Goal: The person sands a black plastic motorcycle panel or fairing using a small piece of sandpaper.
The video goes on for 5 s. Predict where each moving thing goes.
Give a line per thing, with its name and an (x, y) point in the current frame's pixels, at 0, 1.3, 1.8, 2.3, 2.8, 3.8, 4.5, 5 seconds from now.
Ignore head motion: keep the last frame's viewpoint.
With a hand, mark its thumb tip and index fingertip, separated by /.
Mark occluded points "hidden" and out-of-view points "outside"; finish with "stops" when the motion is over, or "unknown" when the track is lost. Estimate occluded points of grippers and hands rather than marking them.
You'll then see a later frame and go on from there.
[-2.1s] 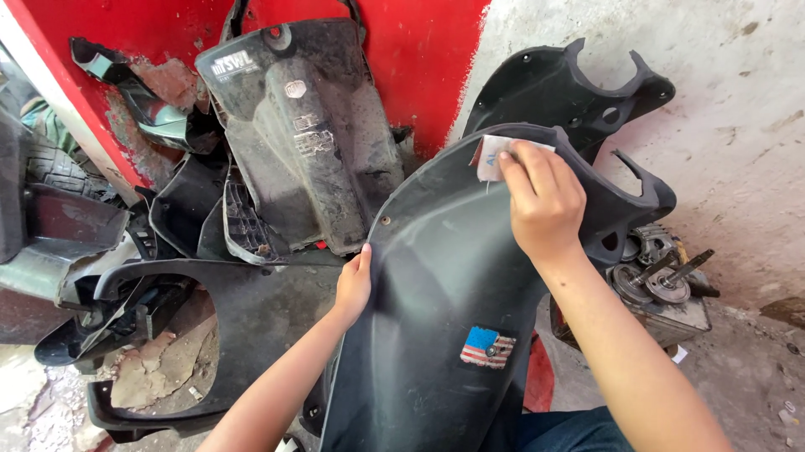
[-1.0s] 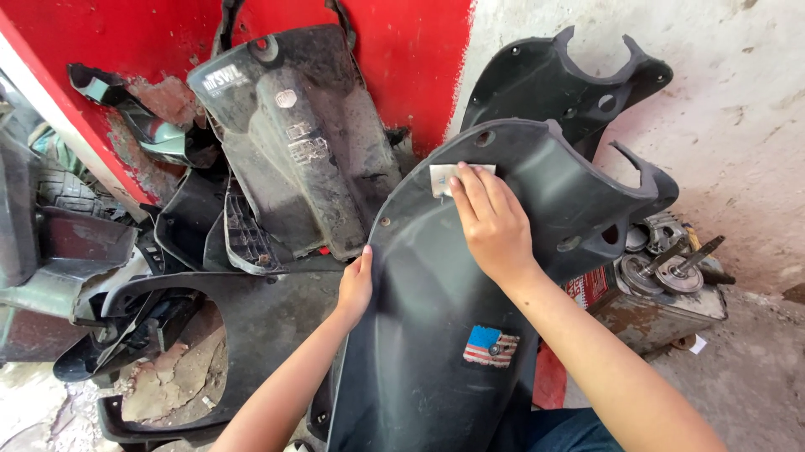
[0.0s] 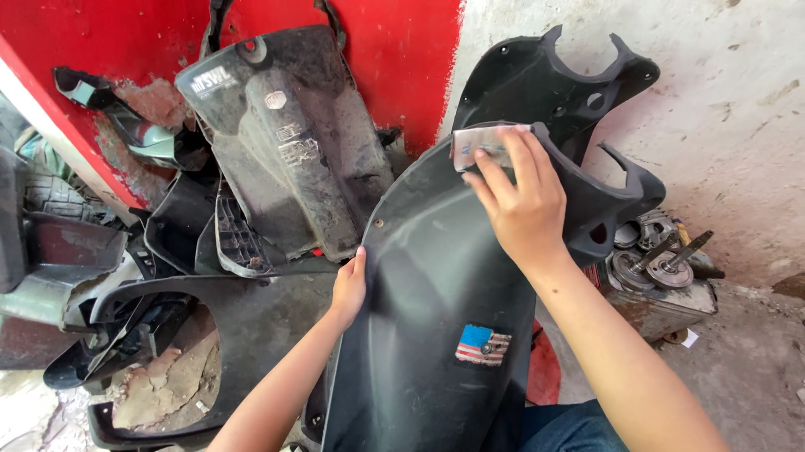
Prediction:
small white-backed sandpaper: (488, 146) (475, 158) (446, 185) (487, 149) (483, 156) (445, 171) (451, 185) (433, 195)
right hand: (478, 168)/(484, 153) (479, 180)/(469, 160) (461, 209)/(445, 184) (499, 180)/(479, 154) (494, 186)/(477, 163) (458, 196)/(440, 176) (471, 206)/(452, 184) (452, 219)/(434, 196)

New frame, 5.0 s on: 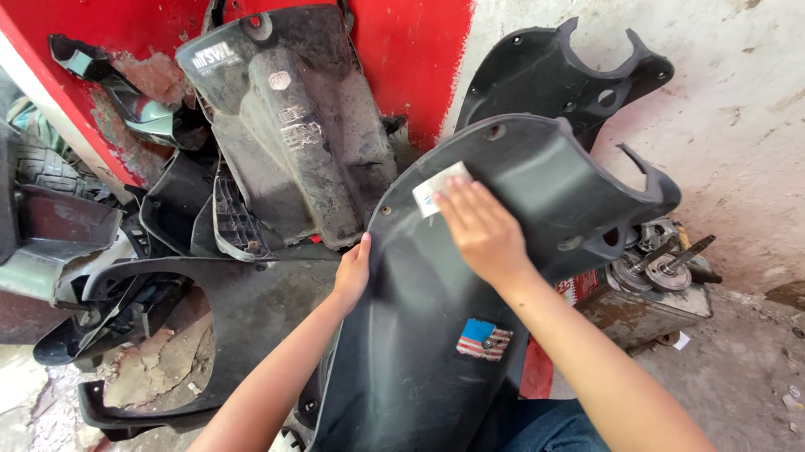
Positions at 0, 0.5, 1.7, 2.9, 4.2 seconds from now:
small white-backed sandpaper: (441, 188) (437, 175) (392, 211) (379, 242) (385, 241)
left hand: (364, 236)/(372, 244) (364, 236)/(374, 245) (364, 237)/(380, 248) (357, 238)/(382, 249) (346, 235)/(382, 245)
right hand: (459, 213)/(442, 189) (451, 203)/(437, 179) (405, 233)/(396, 211) (385, 267)/(379, 244) (369, 282)/(380, 258)

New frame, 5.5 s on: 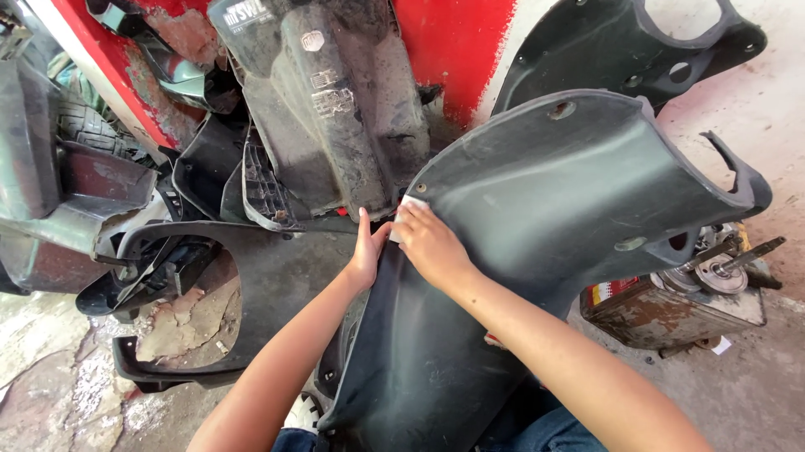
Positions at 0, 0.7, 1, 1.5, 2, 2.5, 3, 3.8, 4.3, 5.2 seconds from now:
small white-backed sandpaper: (407, 216) (403, 210) (399, 221) (405, 215) (410, 215) (405, 243) (411, 235) (411, 245) (424, 225) (402, 243)
right hand: (403, 237)/(399, 218) (410, 229)/(403, 208) (395, 255)/(393, 223) (400, 241)/(403, 212) (411, 242)/(401, 214) (403, 269)/(397, 245) (408, 270)/(401, 248) (414, 271)/(413, 262) (426, 255)/(416, 241) (410, 271)/(401, 249)

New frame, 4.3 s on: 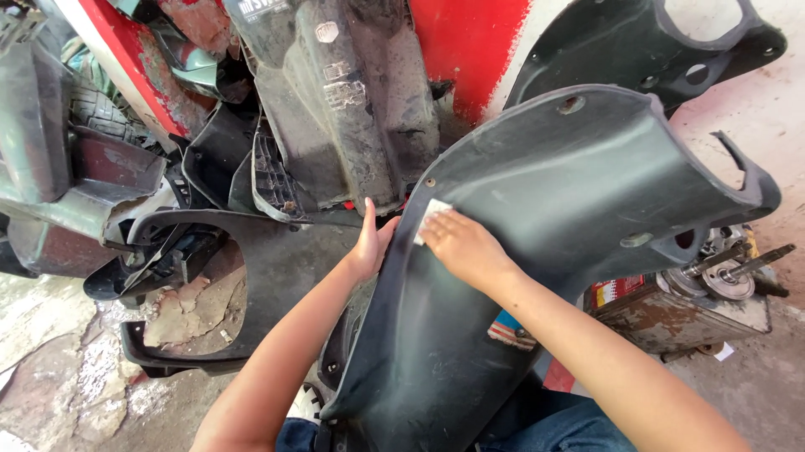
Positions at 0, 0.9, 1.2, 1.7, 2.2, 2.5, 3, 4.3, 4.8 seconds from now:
small white-backed sandpaper: (431, 220) (409, 237) (403, 266) (405, 279) (405, 274) (406, 276) (416, 258) (421, 239) (450, 249)
right hand: (433, 249)/(423, 235) (416, 265)/(408, 243) (413, 293)/(403, 270) (407, 318)/(405, 298) (400, 319)/(402, 294) (409, 316)/(403, 299) (412, 290)/(411, 279) (420, 257)/(422, 241) (443, 276)/(440, 262)

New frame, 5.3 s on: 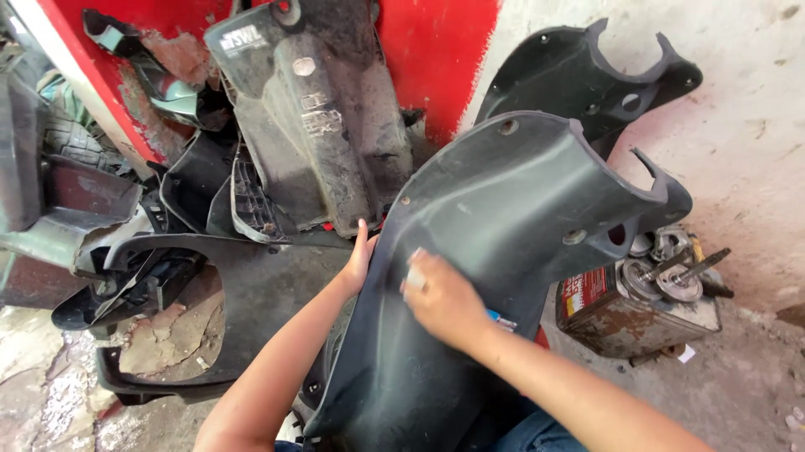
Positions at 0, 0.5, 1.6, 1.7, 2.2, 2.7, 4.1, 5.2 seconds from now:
small white-backed sandpaper: (415, 274) (399, 299) (418, 255) (402, 280) (421, 303) (427, 311) (452, 278) (422, 267)
right hand: (408, 297)/(407, 280) (397, 317)/(396, 305) (406, 281)/(409, 270) (400, 314)/(403, 304) (417, 322)/(417, 310) (430, 327)/(430, 317) (447, 304)/(444, 291) (418, 291)/(417, 275)

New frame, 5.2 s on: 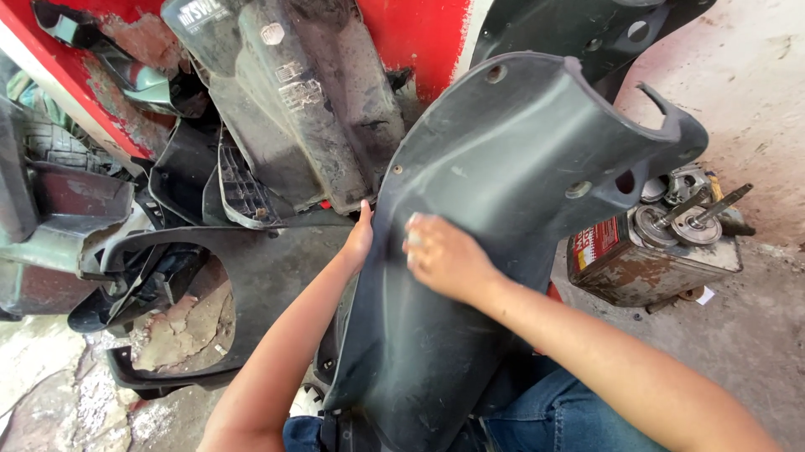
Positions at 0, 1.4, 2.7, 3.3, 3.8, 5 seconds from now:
small white-backed sandpaper: (414, 237) (473, 203) (469, 240) (452, 286) (432, 311) (496, 230)
black plastic fairing panel with flag badge: (469, 230) (468, 232) (457, 232) stops
right hand: (412, 263)/(410, 246) (463, 229)/(458, 204) (467, 269)/(460, 254) (456, 310)/(453, 295) (440, 336)/(430, 325) (488, 253)/(485, 233)

